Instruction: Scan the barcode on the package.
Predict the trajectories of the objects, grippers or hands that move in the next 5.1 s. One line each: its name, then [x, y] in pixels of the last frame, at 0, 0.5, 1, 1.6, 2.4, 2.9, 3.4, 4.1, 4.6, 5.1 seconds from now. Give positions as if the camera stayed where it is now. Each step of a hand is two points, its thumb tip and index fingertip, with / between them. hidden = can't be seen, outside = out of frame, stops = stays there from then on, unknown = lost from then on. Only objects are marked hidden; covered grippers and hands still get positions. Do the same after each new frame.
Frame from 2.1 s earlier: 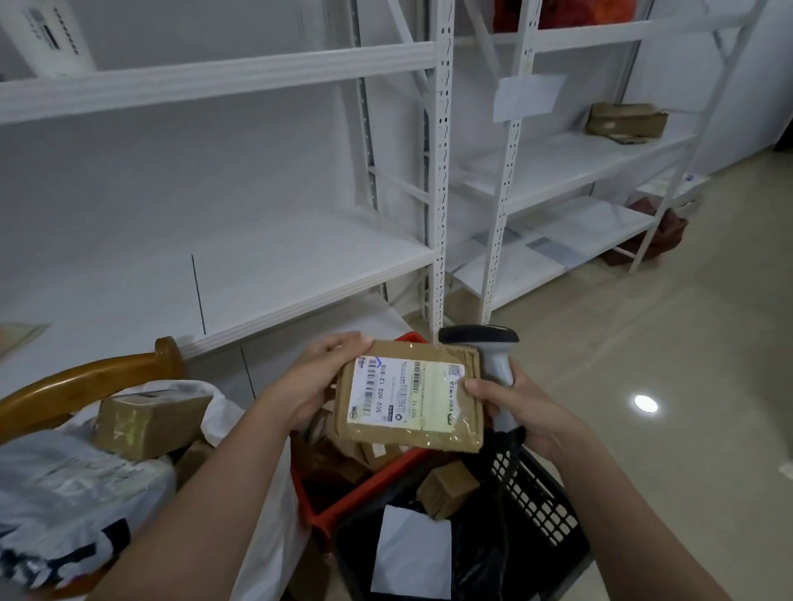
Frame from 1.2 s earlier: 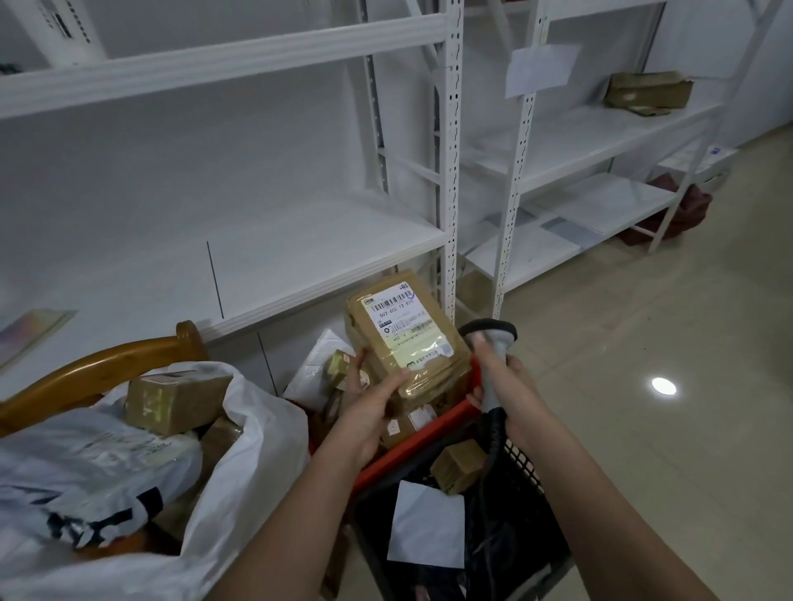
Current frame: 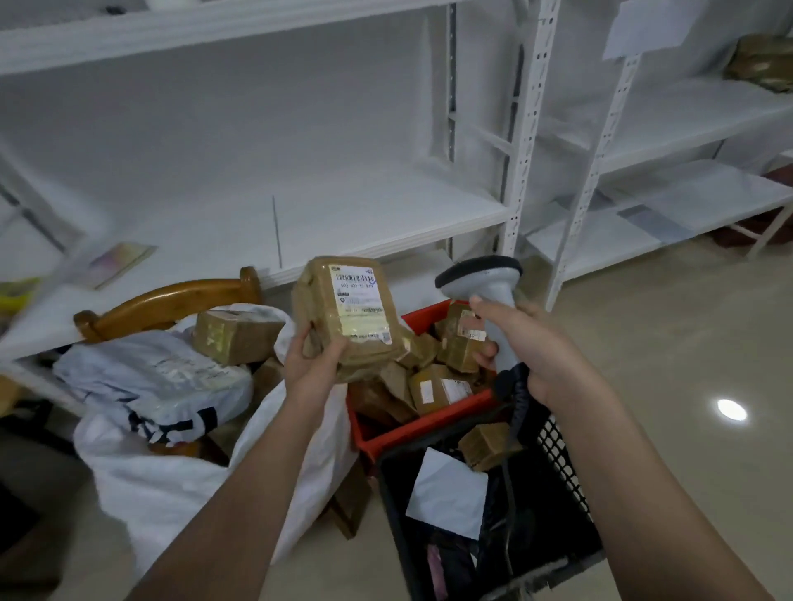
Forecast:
grey barcode scanner: [492, 306] [353, 344] [340, 351] [398, 336] [568, 424] [572, 435] [562, 386] [461, 343] [519, 311] [475, 367]
flat cardboard box with white and yellow label: [348, 313] [246, 361] [244, 365] [237, 368] hidden hidden [248, 375] stops
small cardboard box with red-marked label: [488, 445] [488, 445] [488, 445] [492, 439] [498, 431] [498, 442] [483, 371] [413, 371] [410, 353] [407, 391]
left hand: [345, 334]/[311, 315] [236, 382]/[212, 360] [231, 380]/[225, 327] [298, 326]/[287, 305] [494, 450]/[484, 424] [496, 458]/[479, 437] [448, 379]/[465, 389] [416, 379]/[414, 370] [383, 351]/[389, 353] [402, 350]/[387, 316]
right hand: [465, 301]/[467, 309] [322, 358]/[339, 350] [314, 367]/[343, 353] [372, 352]/[382, 345] [543, 427]/[553, 428] [546, 440]/[557, 442] [528, 383]/[543, 387] [429, 357]/[438, 350] [471, 321]/[500, 310] [431, 395]/[452, 372]

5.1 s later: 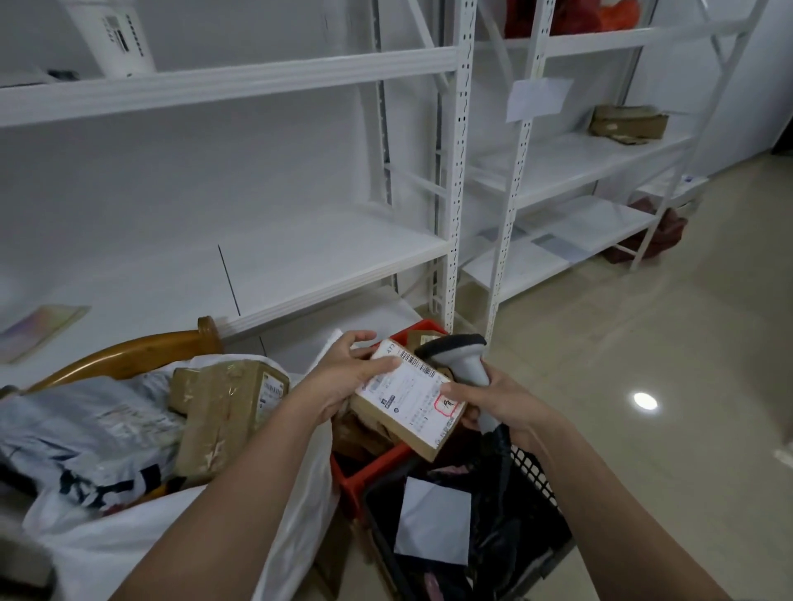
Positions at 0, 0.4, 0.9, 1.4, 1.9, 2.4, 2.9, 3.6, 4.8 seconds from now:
grey barcode scanner: [465, 367] [475, 357] [475, 317] [500, 316] [514, 313] [445, 320] [341, 349] [333, 415] [334, 391]
small cardboard box with red-marked label: [409, 398] [413, 345] [377, 365] [373, 372] [372, 376] [313, 365] [131, 402] [176, 425] [174, 442]
large white woven sack: [186, 508] [186, 508] [186, 508] [186, 508] [186, 508] [186, 508] [186, 508] [255, 536] [260, 524]
large grey plastic mailer: [89, 440] [89, 440] [89, 440] [89, 440] [89, 440] [89, 440] [89, 440] [89, 440] [91, 421]
left hand: [400, 361]/[378, 336] [423, 387]/[402, 374] [384, 386]/[366, 381] [381, 390]/[361, 391] [383, 394]/[355, 397] [301, 381]/[286, 387] [107, 406]/[88, 423] [181, 431]/[173, 400] [14, 502]/outside
right hand: [435, 394]/[442, 377] [439, 352]/[445, 361] [467, 302]/[456, 325] [493, 294]/[478, 314] [509, 290]/[492, 310] [426, 312]/[423, 324] [319, 366]/[322, 369] [294, 441]/[345, 423] [298, 416]/[339, 401]

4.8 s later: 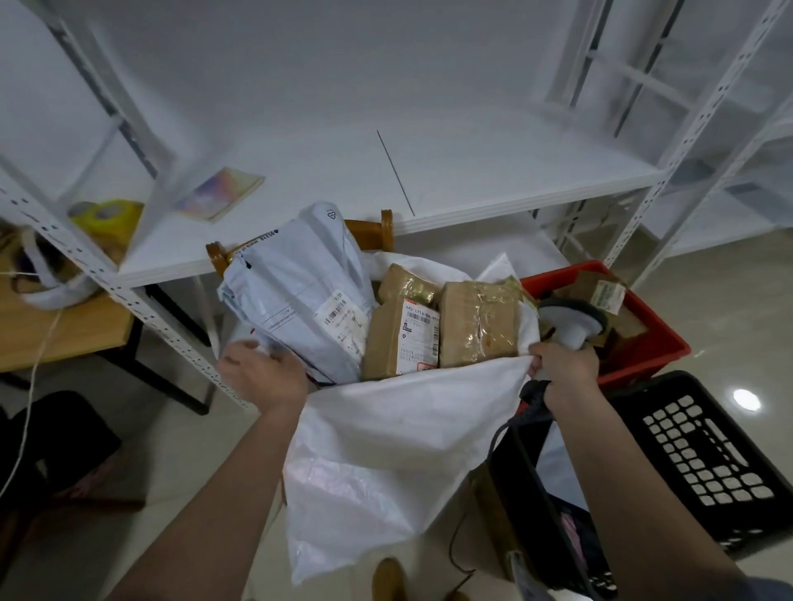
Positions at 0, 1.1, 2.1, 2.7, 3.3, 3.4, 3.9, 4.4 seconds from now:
grey barcode scanner: [570, 328] [563, 323] [555, 371] [525, 343] [539, 306] [549, 294] [538, 322] [529, 321]
flat cardboard box with white and yellow label: [478, 323] [461, 322] [444, 330] [407, 318] [410, 301] [409, 290] [412, 325] [390, 328]
small cardboard box with red-marked label: [403, 340] [385, 338] [389, 351] [342, 347] [347, 337] [349, 324] [343, 358] [331, 355]
large white woven sack: [390, 415] [377, 422] [326, 406] [291, 393] [297, 375] [290, 366] [304, 384] [297, 375]
large grey plastic mailer: [304, 295] [316, 288] [324, 298] [291, 301] [299, 292] [301, 282] [289, 307] [283, 299]
left hand: [271, 358]/[253, 348] [248, 355]/[252, 361] [279, 321]/[283, 320] [237, 290]/[243, 291] [247, 258]/[254, 262] [242, 251]/[250, 252] [245, 283]/[244, 280] [218, 245]/[230, 250]
right hand: [528, 345]/[564, 339] [511, 337]/[543, 335] [499, 359]/[547, 391] [476, 322]/[526, 355] [479, 306]/[524, 318] [484, 294]/[533, 303] [485, 316]/[521, 338] [485, 313]/[507, 334]

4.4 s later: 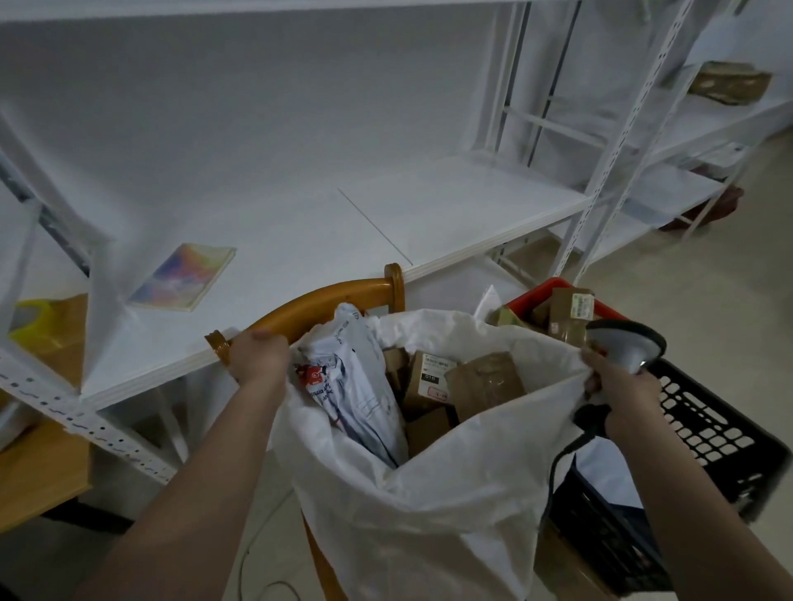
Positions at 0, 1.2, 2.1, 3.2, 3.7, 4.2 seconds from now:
grey barcode scanner: [624, 349] [512, 275] [468, 265] [497, 242] [500, 248] [514, 249]
flat cardboard box with white and yellow label: [484, 385] [496, 399] stops
large white woven sack: [428, 465] [461, 412] [431, 397] [432, 375] [413, 373] [420, 382]
large grey plastic mailer: [351, 382] [393, 383] [396, 386] [374, 382] stops
left hand: [263, 337]/[272, 340] [406, 297]/[416, 286] [389, 312]/[398, 309] [326, 311]/[314, 317] [306, 291]/[304, 294] [283, 298]/[264, 296]
right hand: [580, 350]/[597, 365] [499, 290]/[496, 286] [459, 293]/[463, 280] [483, 258]/[485, 250] [485, 263]/[489, 261] [495, 266]/[503, 265]

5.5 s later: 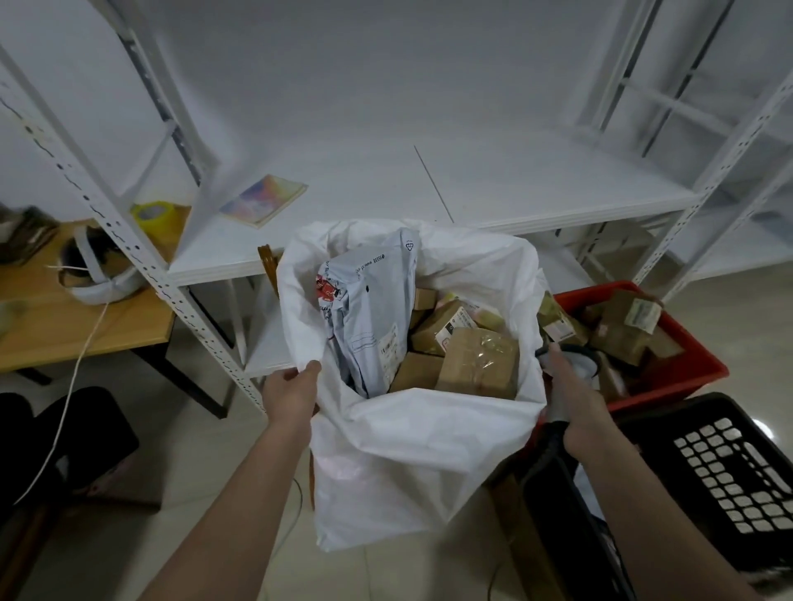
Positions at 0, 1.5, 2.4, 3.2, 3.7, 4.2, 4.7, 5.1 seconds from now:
grey barcode scanner: [570, 372] outside [770, 489] outside outside outside outside outside
small white mailer envelope: [587, 492] [587, 492] [573, 491] [679, 404] [690, 349] [663, 334] [636, 334] [627, 349]
large white woven sack: [415, 397] [299, 386] stops
left hand: [315, 364]/[315, 377] [709, 390]/[721, 356] [643, 506]/[644, 496] [719, 372]/[715, 359] [790, 368]/[767, 345] [714, 328]/[715, 317] [689, 329]/[677, 321] [672, 350]/[674, 342]
right hand: [535, 348]/[549, 380] outside [748, 482]/[749, 492] outside outside outside outside outside

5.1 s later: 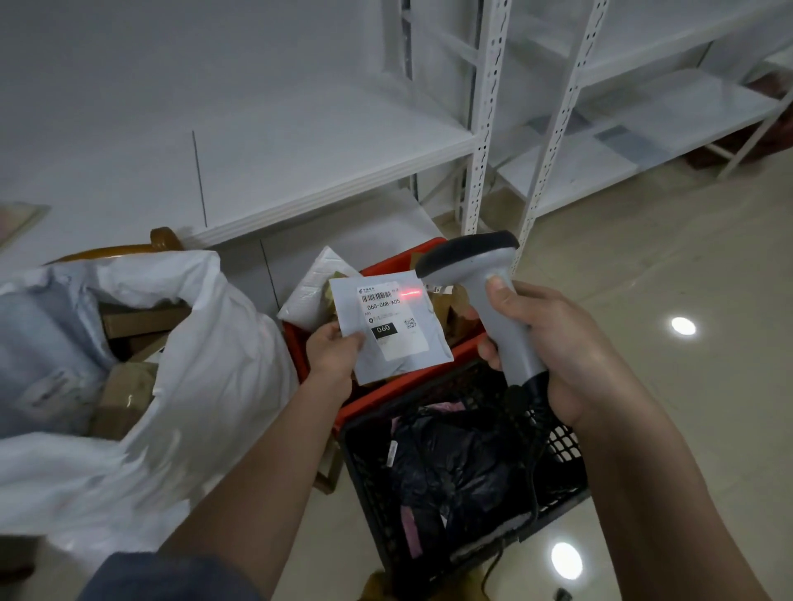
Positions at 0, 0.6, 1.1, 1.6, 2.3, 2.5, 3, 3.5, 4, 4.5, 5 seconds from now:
grey barcode scanner: [491, 297] [376, 351] [459, 395] [537, 437] [575, 415] [584, 399] [532, 421] [553, 385] [549, 361] [567, 351] [569, 354]
small white mailer envelope: [390, 325] [76, 304] hidden hidden hidden hidden hidden hidden hidden hidden hidden
black plastic parcel with white label: [451, 456] [451, 456] [451, 456] [452, 453] [476, 411] [455, 390] [452, 392] [483, 393] [444, 376] [435, 369] [431, 367]
left hand: [362, 336]/[358, 327] [105, 303]/[83, 323] [331, 403]/[329, 398] [471, 522]/[474, 494] [451, 431]/[455, 420] [445, 405]/[452, 395] [444, 399]/[449, 384] [472, 401]/[463, 401] [428, 393]/[421, 376] [427, 396]/[416, 377] [416, 395]/[412, 377]
right hand: [479, 277]/[465, 299] [359, 332]/[356, 342] [452, 382]/[444, 410] [533, 427]/[525, 438] [570, 406]/[562, 413] [557, 398]/[560, 403] [500, 431]/[502, 431] [523, 408]/[538, 384] [544, 348]/[529, 370] [562, 332]/[537, 357] [565, 332]/[536, 357]

